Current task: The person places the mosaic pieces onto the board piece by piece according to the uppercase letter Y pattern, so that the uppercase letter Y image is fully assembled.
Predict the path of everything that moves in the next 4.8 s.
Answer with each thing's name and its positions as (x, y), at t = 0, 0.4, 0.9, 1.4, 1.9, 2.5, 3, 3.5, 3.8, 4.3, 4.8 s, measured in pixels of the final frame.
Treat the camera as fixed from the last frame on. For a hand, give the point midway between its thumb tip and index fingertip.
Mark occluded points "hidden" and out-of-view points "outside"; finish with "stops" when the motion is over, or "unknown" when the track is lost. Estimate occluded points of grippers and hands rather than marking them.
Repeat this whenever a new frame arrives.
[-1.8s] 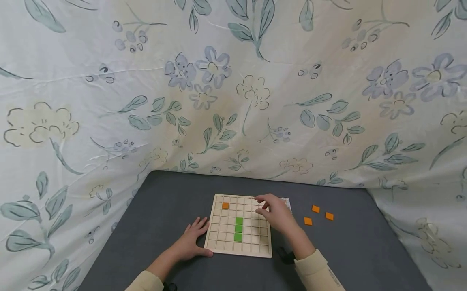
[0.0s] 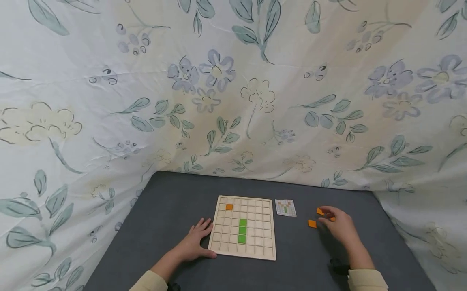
orange square mosaic tile: (333, 219) (333, 219) (333, 220) (332, 220) (324, 220) (311, 220) (297, 216) (285, 215) (277, 215) (264, 218) (250, 222)
right hand: (321, 215) (333, 217) (337, 221) (336, 221) (328, 221) (315, 222) (301, 219) (288, 216) (280, 217) (267, 219) (252, 224)

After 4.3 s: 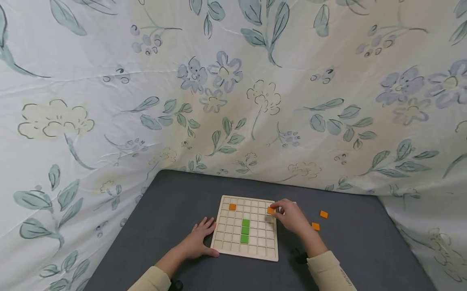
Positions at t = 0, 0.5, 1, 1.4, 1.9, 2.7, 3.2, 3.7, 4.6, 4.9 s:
orange square mosaic tile: (271, 211) (258, 215) (246, 218) (239, 218) stops
right hand: (273, 213) (259, 218) (247, 220) (239, 220) (237, 219) (243, 212) (252, 215) (266, 215) (306, 210) (317, 213)

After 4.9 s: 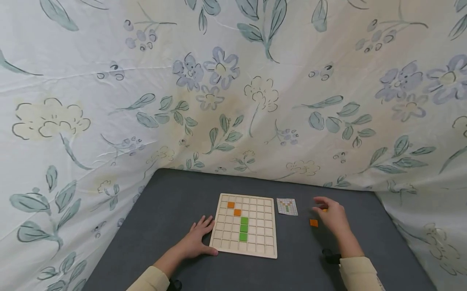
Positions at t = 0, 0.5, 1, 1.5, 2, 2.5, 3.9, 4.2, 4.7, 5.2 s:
orange square mosaic tile: hidden (322, 211) (320, 212) (310, 207) (297, 203) (285, 203) (255, 211) stops
right hand: (316, 205) (323, 211) (322, 212) (311, 209) (299, 205) (286, 205) (253, 214) (253, 216) (253, 211) (265, 203)

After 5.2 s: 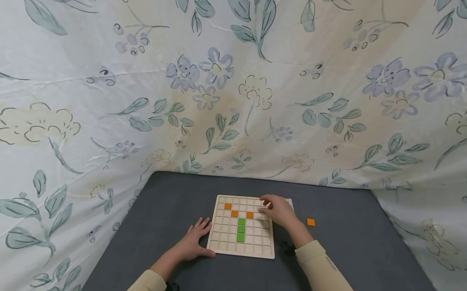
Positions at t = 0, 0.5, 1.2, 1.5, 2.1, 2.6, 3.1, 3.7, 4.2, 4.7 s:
orange square mosaic tile: (311, 222) (311, 222) (311, 222) (311, 222) (310, 222) (307, 219) (292, 207) (274, 204) (265, 200) (261, 201)
right hand: (261, 206) (274, 209) (303, 217) (310, 220) (312, 225) (310, 222) (293, 210) (275, 206) (265, 201) (262, 204)

